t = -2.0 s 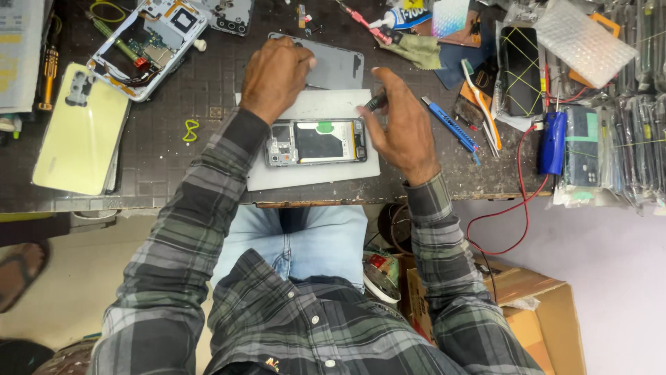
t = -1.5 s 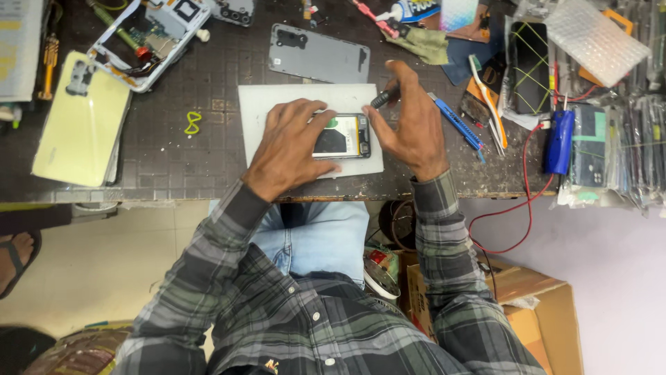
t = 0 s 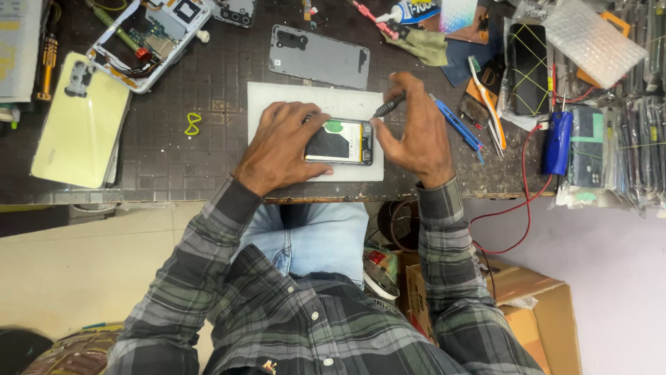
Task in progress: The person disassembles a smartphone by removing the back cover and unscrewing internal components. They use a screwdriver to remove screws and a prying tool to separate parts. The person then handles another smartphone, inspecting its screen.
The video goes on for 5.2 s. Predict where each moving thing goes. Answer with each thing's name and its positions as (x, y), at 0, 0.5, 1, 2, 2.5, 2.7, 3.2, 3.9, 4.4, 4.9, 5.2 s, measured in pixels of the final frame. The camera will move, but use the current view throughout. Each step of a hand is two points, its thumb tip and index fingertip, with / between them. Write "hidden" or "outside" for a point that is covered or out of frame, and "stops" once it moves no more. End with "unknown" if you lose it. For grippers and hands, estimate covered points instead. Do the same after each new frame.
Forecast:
dark metal precision screwdriver: (388, 106) (391, 108) (392, 107) (404, 116) (403, 123) (401, 122) (390, 123) stops
left hand: (326, 177)/(324, 119) (317, 174)/(309, 113) (318, 176)/(309, 116) (360, 138)/(356, 130) (338, 140)/(335, 135) (338, 141)/(335, 136) stops
right hand: (375, 121)/(394, 78) (383, 116)/(397, 74) (384, 118)/(398, 73) (387, 130)/(425, 80) (384, 133)/(412, 90) (381, 133)/(408, 94) (375, 127)/(398, 97) (382, 131)/(396, 99) (378, 127)/(386, 98) (374, 131)/(392, 99) (373, 130)/(393, 98)

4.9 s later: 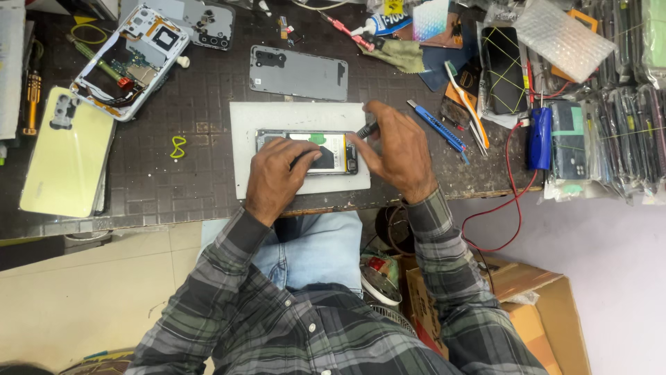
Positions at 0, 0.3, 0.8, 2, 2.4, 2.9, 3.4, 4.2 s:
dark metal precision screwdriver: (367, 129) (372, 129) (371, 127) (388, 140) (389, 140) (382, 144) (379, 142) (377, 142)
left hand: (317, 155)/(315, 150) (316, 154)/(316, 149) (318, 153)/(318, 148) (329, 166)/(329, 161) (328, 167)/(328, 162) (325, 167)/(327, 162) (323, 166)/(324, 161) (321, 167)/(320, 164)
right hand: (356, 141)/(370, 109) (356, 140)/(372, 108) (359, 141)/(374, 105) (375, 152)/(395, 111) (372, 151)/(392, 113) (365, 150)/(384, 123) (363, 146)/(376, 125) (364, 158)/(378, 127)

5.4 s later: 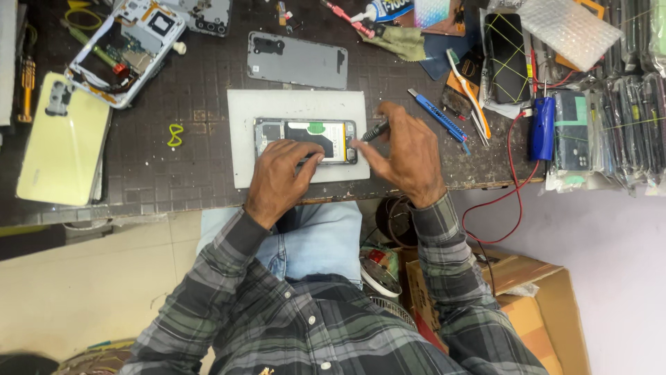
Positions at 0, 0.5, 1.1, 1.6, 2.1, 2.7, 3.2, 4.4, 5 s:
dark metal precision screwdriver: (375, 131) (377, 130) (375, 132) (374, 134) (382, 131) (387, 128) (390, 134) (379, 149) (373, 154)
left hand: (320, 158)/(320, 153) (320, 158)/(319, 153) (321, 160)/(320, 155) (320, 157)/(321, 152) (332, 152)/(333, 146) (341, 145)/(342, 143) (300, 59)/(302, 51) (299, 174)/(286, 125) (298, 172)/(286, 125)
right hand: (369, 142)/(382, 114) (362, 146)/(382, 118) (365, 143)/(379, 115) (363, 148)/(377, 115) (371, 143)/(385, 100) (371, 143)/(401, 96) (372, 147)/(400, 106) (362, 157)/(384, 125) (365, 163)/(376, 140)

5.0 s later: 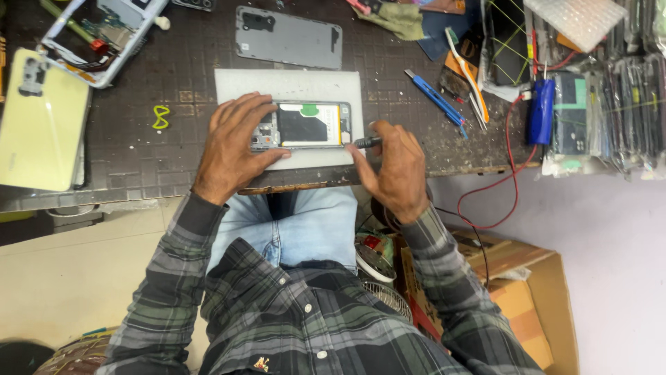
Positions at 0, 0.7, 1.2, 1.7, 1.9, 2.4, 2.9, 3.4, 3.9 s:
dark metal precision screwdriver: (366, 142) (370, 135) (363, 139) (365, 138) (372, 134) (376, 135) (311, 138) (292, 139) (273, 145)
left hand: (289, 161)/(275, 111) (288, 160)/(272, 108) (266, 163)/(243, 103) (268, 163)/(242, 102) (270, 163)/(246, 103) (303, 165)/(296, 133) (267, 164)/(243, 115) (267, 166)/(241, 118) (264, 167)/(236, 99)
right hand: (359, 151)/(370, 126) (363, 143)/(369, 119) (352, 149)/(369, 120) (352, 149)/(367, 113) (358, 145)/(374, 105) (362, 146)/(385, 104) (303, 152)/(311, 109) (284, 154)/(285, 112) (281, 164)/(270, 135)

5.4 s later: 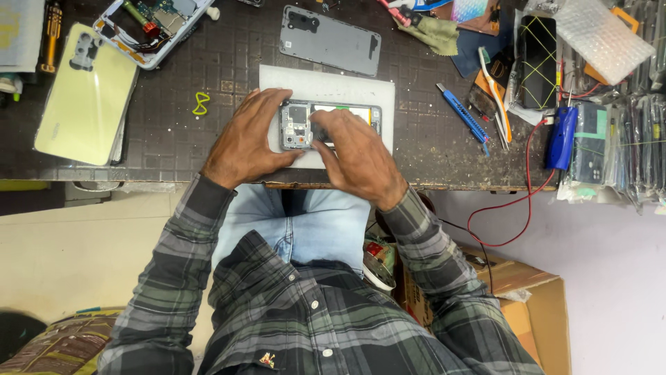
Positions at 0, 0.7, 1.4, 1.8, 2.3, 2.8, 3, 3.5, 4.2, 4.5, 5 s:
dark metal precision screwdriver: (318, 132) (338, 130) (341, 113) (330, 117) (326, 113) (321, 114) (325, 110) (337, 104) (337, 88) (334, 88) (320, 89)
left hand: (299, 156)/(286, 91) (302, 160)/(295, 104) (288, 131)/(289, 126) stops
right hand: (319, 147)/(313, 116) (327, 145)/(335, 100) (328, 125)/(344, 82) (314, 120)/(326, 94) (324, 130)/(321, 95) (332, 127)/(320, 94) (315, 122)/(322, 86) (326, 123)/(332, 78) (327, 101)/(343, 53) (321, 100)/(336, 58) (332, 105)/(316, 66)

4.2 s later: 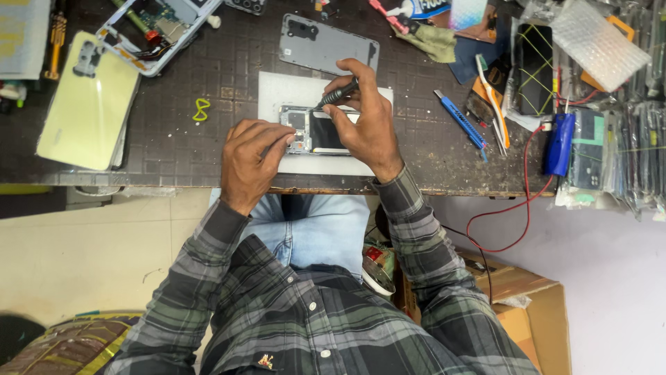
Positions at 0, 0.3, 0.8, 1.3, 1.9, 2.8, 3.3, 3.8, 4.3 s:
dark metal precision screwdriver: (336, 94) (334, 94) (319, 95) (320, 88) (326, 90) (323, 91) (303, 87) (291, 90) (291, 90)
left hand: (290, 137)/(291, 132) (292, 138)/(292, 131) (290, 138)/(291, 131) (290, 136)/(290, 128) (290, 136)/(291, 128) (274, 128)/(273, 125) (277, 145)/(277, 141) stops
right hand: (326, 107)/(342, 60) (321, 106)/(336, 65) (331, 111)/(316, 73) (323, 100)/(314, 65) (308, 102)/(318, 55) (310, 108)/(326, 54) (297, 104)/(302, 56) (291, 103)/(288, 64) (298, 103)/(285, 61)

